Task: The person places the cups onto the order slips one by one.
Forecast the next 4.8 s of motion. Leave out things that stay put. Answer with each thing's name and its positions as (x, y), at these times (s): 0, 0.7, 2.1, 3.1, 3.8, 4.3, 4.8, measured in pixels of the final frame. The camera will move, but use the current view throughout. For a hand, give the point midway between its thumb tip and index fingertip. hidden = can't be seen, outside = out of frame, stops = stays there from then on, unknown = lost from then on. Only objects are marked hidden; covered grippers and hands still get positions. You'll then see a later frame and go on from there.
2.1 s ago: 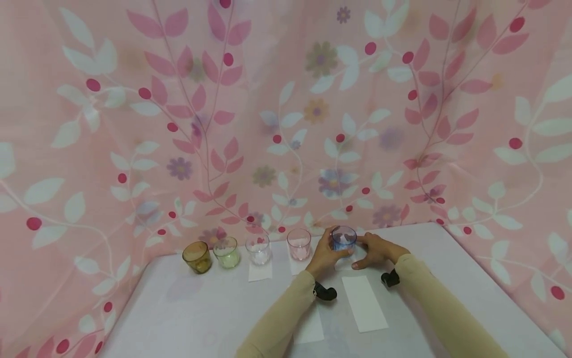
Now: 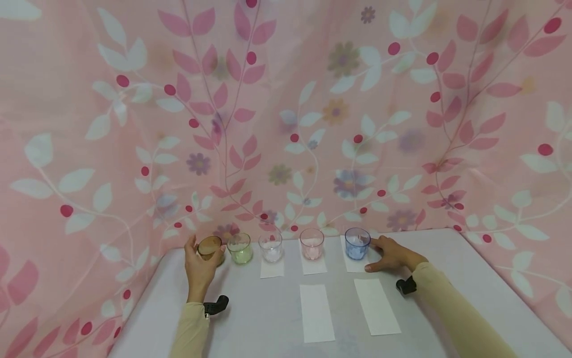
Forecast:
amber glass cup: (211, 251) (212, 252) (246, 260) (306, 287) (314, 295) (320, 302) (319, 302)
left hand: (204, 243) (207, 248) (242, 258) (306, 283) (315, 292) (319, 301) (319, 303)
right hand: (367, 260) (368, 246) (347, 300) (324, 311) (325, 315) (328, 318) (328, 319)

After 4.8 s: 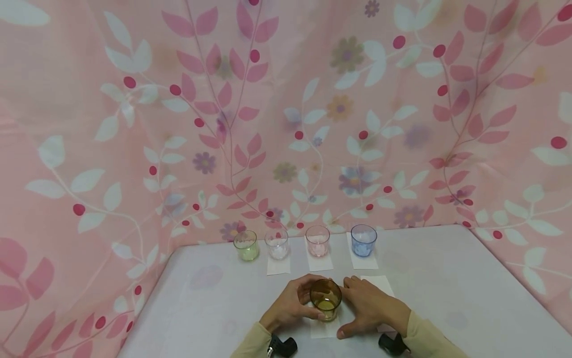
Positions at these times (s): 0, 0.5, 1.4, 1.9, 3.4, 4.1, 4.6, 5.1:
left hand: (325, 300) (328, 301) (321, 295) (253, 240) (244, 241) (245, 242) (245, 243) (234, 241)
right hand: (334, 316) (334, 316) (334, 316) (333, 314) (369, 296) (389, 300) stops

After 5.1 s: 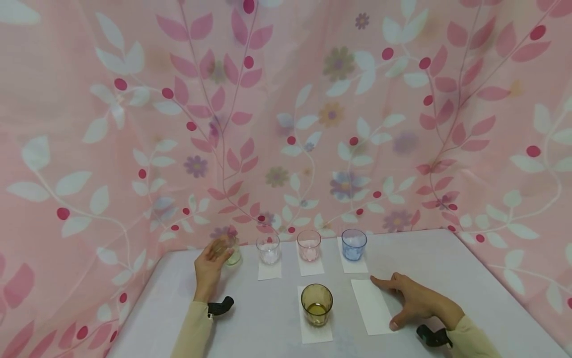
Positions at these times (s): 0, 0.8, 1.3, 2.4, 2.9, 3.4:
light green glass cup: (228, 252) (253, 237) (306, 258) (364, 278) (375, 286) (376, 288)
left hand: (225, 245) (249, 235) (304, 256) (363, 272) (375, 280) (377, 283)
right hand: (380, 305) (380, 304) (380, 305) (383, 306) (387, 314) (387, 314)

